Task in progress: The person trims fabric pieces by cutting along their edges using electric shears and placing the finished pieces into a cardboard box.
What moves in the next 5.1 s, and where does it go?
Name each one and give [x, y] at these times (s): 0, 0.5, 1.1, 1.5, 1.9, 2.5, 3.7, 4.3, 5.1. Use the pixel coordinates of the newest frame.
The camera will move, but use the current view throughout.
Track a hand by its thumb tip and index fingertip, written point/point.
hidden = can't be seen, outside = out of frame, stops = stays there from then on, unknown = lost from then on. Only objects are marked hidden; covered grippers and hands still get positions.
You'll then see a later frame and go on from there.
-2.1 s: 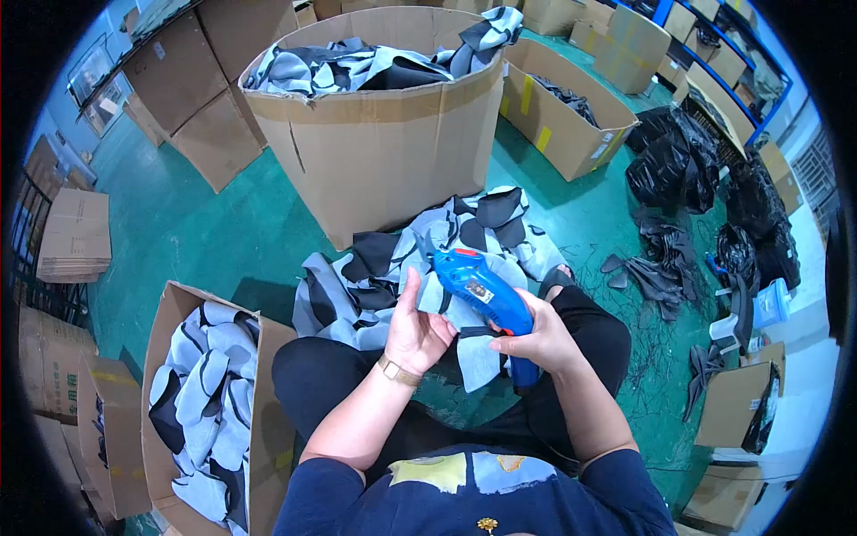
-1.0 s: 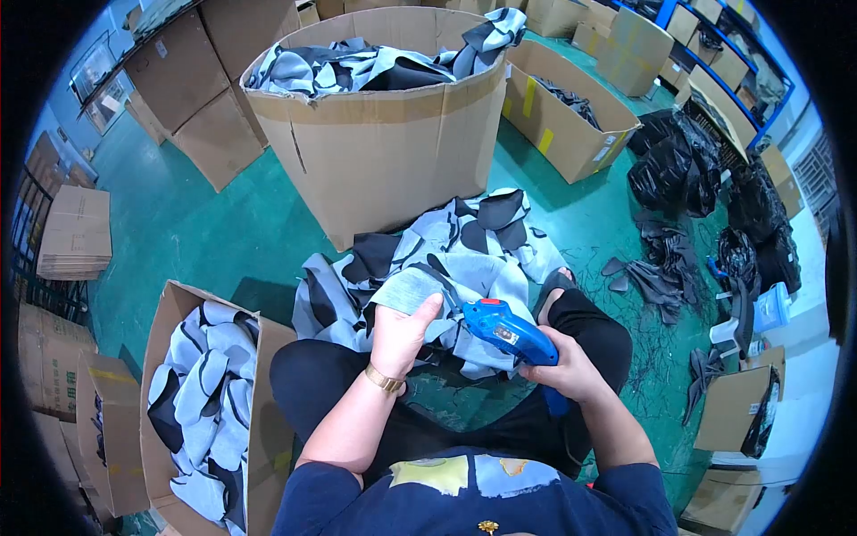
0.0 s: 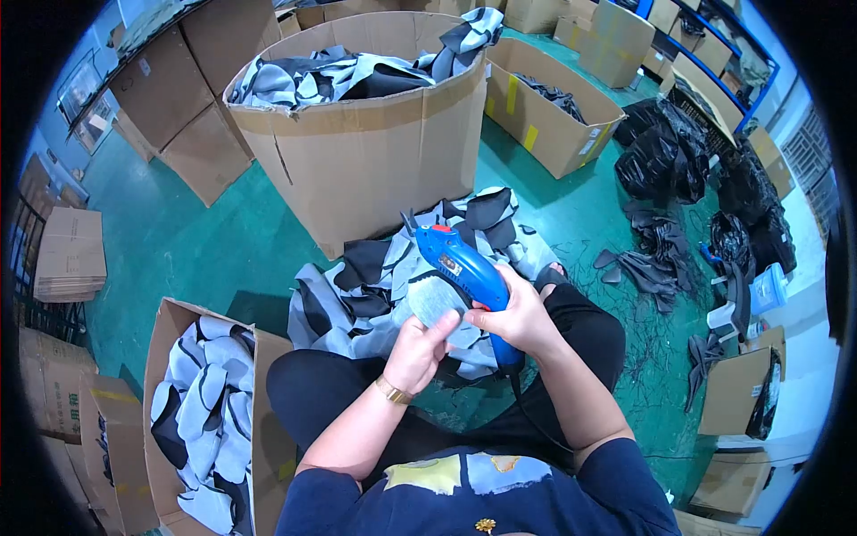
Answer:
blue electric shears: [469, 272] [519, 319] [516, 350] [508, 344] [507, 271] [512, 311] [509, 336] [546, 253] [565, 245]
gray fabric piece with black trim: [437, 300] [421, 301] [427, 292] [424, 287] [461, 305] [445, 314] [449, 330] [428, 333] hidden
left hand: [454, 314]/[456, 297] [428, 302]/[433, 287] [438, 310]/[440, 291] [442, 316]/[443, 292] [469, 338]/[474, 311] [436, 305]/[440, 297] [440, 331]/[441, 315] [406, 320]/[407, 301] [432, 297]/[421, 282]
right hand: [467, 318]/[474, 284] [532, 356]/[514, 341] [530, 386]/[509, 369] [523, 380]/[500, 365] [503, 312]/[503, 288] [510, 350]/[510, 318] [525, 371]/[514, 349] [550, 289]/[536, 276] [572, 272]/[553, 261]

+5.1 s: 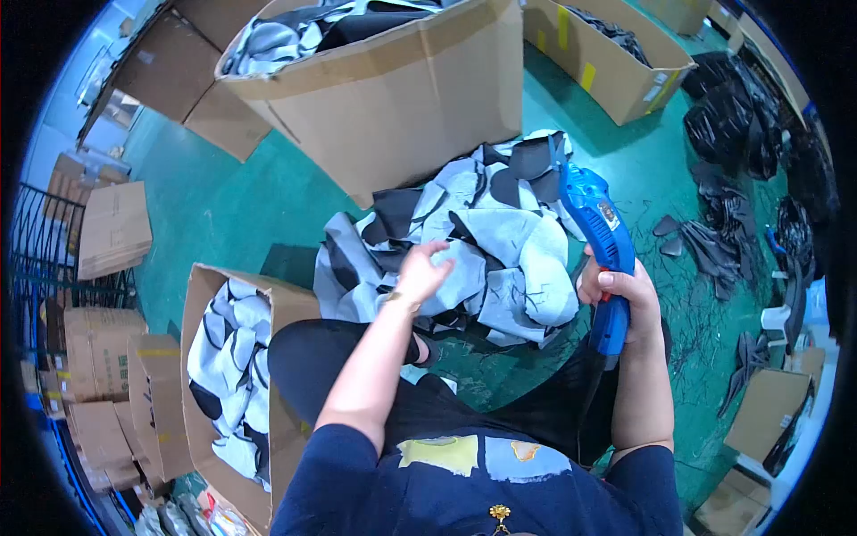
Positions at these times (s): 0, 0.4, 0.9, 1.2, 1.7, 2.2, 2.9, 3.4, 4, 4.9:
blue electric shears: [605, 234] [591, 227] [554, 246] [538, 265] [511, 265] [499, 277] [525, 276] [507, 347] [509, 344] [517, 338]
long gray fabric piece with black trim: [458, 275] [468, 277] [506, 291] [477, 333] [461, 322] [431, 295] [423, 275] [383, 275] [386, 280] [409, 287]
left hand: [452, 265]/[443, 246] [456, 294]/[445, 293] [520, 349]/[498, 342] [438, 290]/[476, 286] [407, 257]/[456, 258] [431, 271]/[437, 254] [428, 283]/[435, 271] [413, 285]/[411, 271] [418, 291]/[416, 278] [433, 324]/[433, 297]
right hand: [606, 277]/[587, 251] [591, 273]/[576, 249] [548, 279]/[536, 249] [526, 311]/[521, 270] [504, 308]/[505, 272] [490, 319]/[490, 284] [515, 328]/[523, 286] [506, 395]/[516, 355] [507, 394]/[517, 353] [518, 390]/[524, 346]

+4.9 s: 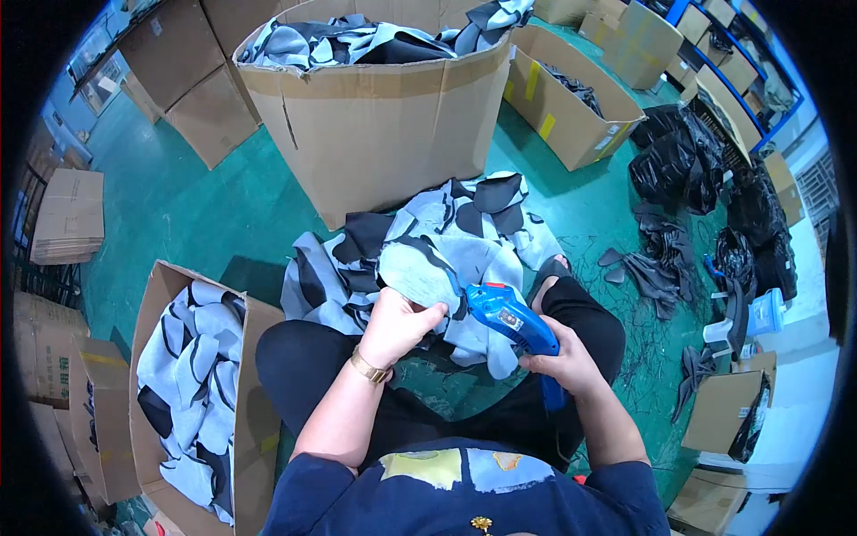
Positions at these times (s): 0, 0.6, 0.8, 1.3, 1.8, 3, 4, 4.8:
blue electric shears: [516, 322] [497, 284] [520, 306] [508, 335] [511, 330] [512, 278] [511, 339] [516, 345]
long gray fabric piece with black trim: [423, 277] [442, 283] [428, 285] [417, 286] [424, 286] [450, 315] [438, 315] [428, 298]
left hand: [445, 310]/[445, 286] [455, 291]/[456, 285] [430, 277]/[427, 268] [424, 279]/[423, 267] [434, 289]/[436, 280] [461, 297]/[458, 275] [447, 296]/[447, 275] [436, 286]/[429, 255]
right hand: [522, 364]/[519, 330] [493, 323]/[501, 291] [520, 350]/[519, 312] [516, 378]/[512, 344] [522, 375]/[515, 341] [512, 322]/[504, 297] [524, 375]/[499, 356] [534, 382]/[509, 363]

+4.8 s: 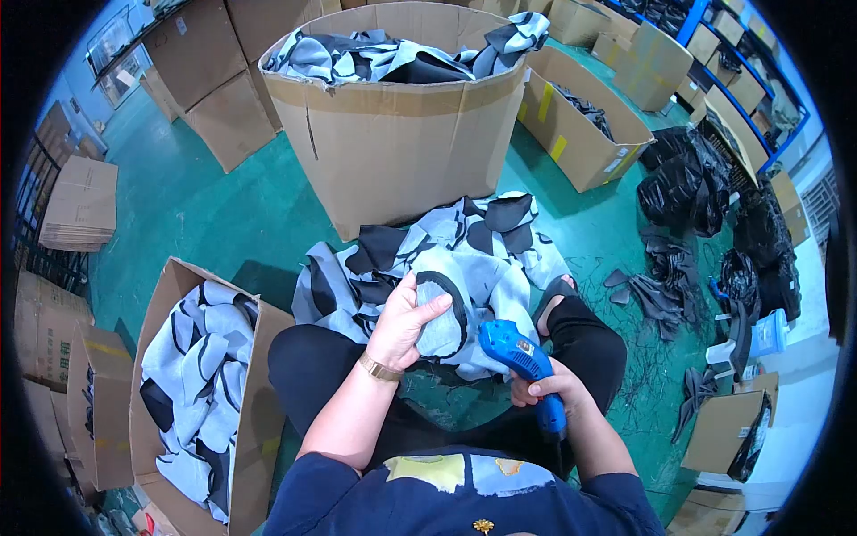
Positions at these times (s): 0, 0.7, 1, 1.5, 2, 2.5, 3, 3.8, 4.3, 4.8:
blue electric shears: [522, 356] [516, 351] [539, 315] [519, 359] [518, 354] [520, 349] [518, 350] [514, 351] [495, 301] [511, 304]
long gray fabric piece with black trim: [442, 308] [447, 327] [446, 321] [437, 312] [440, 315] [446, 320] [440, 326] [437, 350] [476, 346] [435, 300]
left hand: [450, 297]/[444, 268] [463, 317]/[460, 277] [456, 303]/[459, 283] [439, 293]/[438, 277] [446, 303]/[441, 285] [455, 315]/[451, 297] [448, 328]/[448, 310] [442, 362]/[451, 347] [487, 350]/[492, 329] [440, 285]/[445, 281]
right hand: [538, 392]/[515, 374] [532, 387]/[506, 370] [538, 354]/[527, 332] [523, 398]/[527, 367] [523, 392]/[528, 360] [525, 390]/[523, 358] [528, 392]/[521, 361] [528, 389]/[522, 355] [489, 343]/[498, 311] [508, 350]/[511, 319]

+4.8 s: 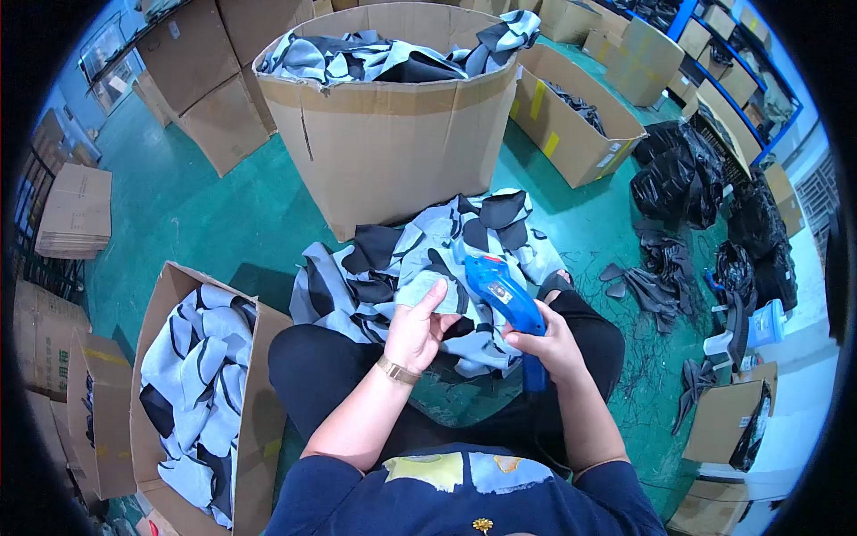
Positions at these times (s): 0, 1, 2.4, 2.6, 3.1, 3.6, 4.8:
blue electric shears: [509, 297] [512, 328] [499, 290] [525, 309] [520, 352] [518, 328] [517, 339]
long gray fabric piece with black trim: [434, 295] [415, 288] [445, 300] [438, 296] [445, 278] [443, 271] [413, 275]
left hand: [439, 280]/[443, 276] [442, 299]/[436, 281] [458, 299]/[458, 282] [444, 292]/[447, 275] [451, 307]/[456, 286] [455, 311]/[461, 291] [444, 304]/[444, 292]
right hand: [508, 343]/[509, 312] [515, 370]/[513, 348] [505, 332]/[499, 310] [538, 349]/[516, 332] [533, 388]/[514, 372] [528, 358]/[506, 339] [523, 378]/[526, 347]

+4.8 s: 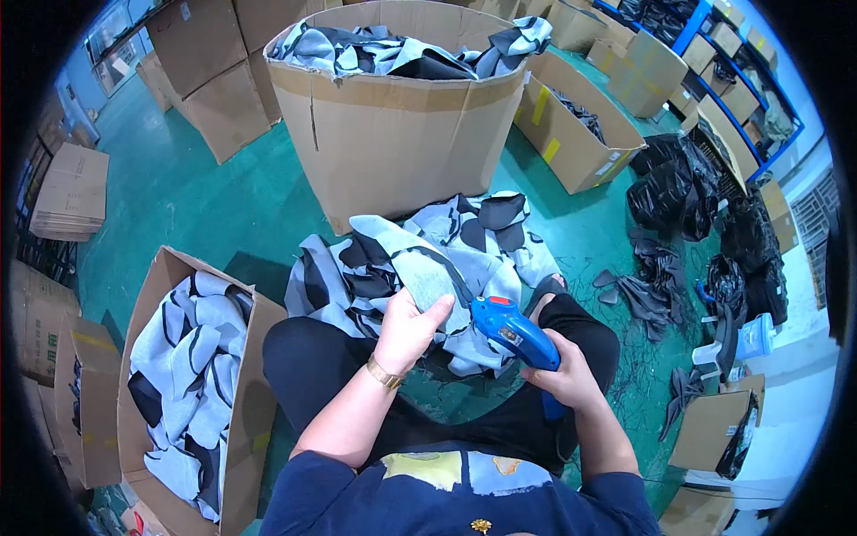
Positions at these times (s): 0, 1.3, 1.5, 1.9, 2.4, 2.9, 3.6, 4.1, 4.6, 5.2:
blue electric shears: [520, 336] [523, 332] [520, 341] [518, 337] [521, 333] [523, 333] [553, 281] [566, 249] [580, 242] [577, 241]
long gray fabric piece with black trim: [420, 268] [428, 279] [427, 271] [429, 272] [444, 277] [453, 295] [442, 302] [181, 309] hidden hidden
left hand: [451, 298]/[450, 287] [440, 286]/[442, 275] [445, 288]/[445, 277] [448, 294]/[447, 280] [454, 308]/[456, 296] [455, 325]/[460, 299] [442, 316]/[447, 280] [165, 352]/[149, 347] [440, 281]/[437, 265] [382, 303]/[383, 305]
right hand: [524, 375]/[527, 344] [523, 370]/[523, 339] [523, 381]/[521, 351] [523, 377]/[519, 346] [528, 374]/[519, 348] [530, 372]/[521, 351] [556, 312]/[538, 295] [570, 272]/[551, 256] [584, 268]/[563, 256] [580, 264]/[563, 251]

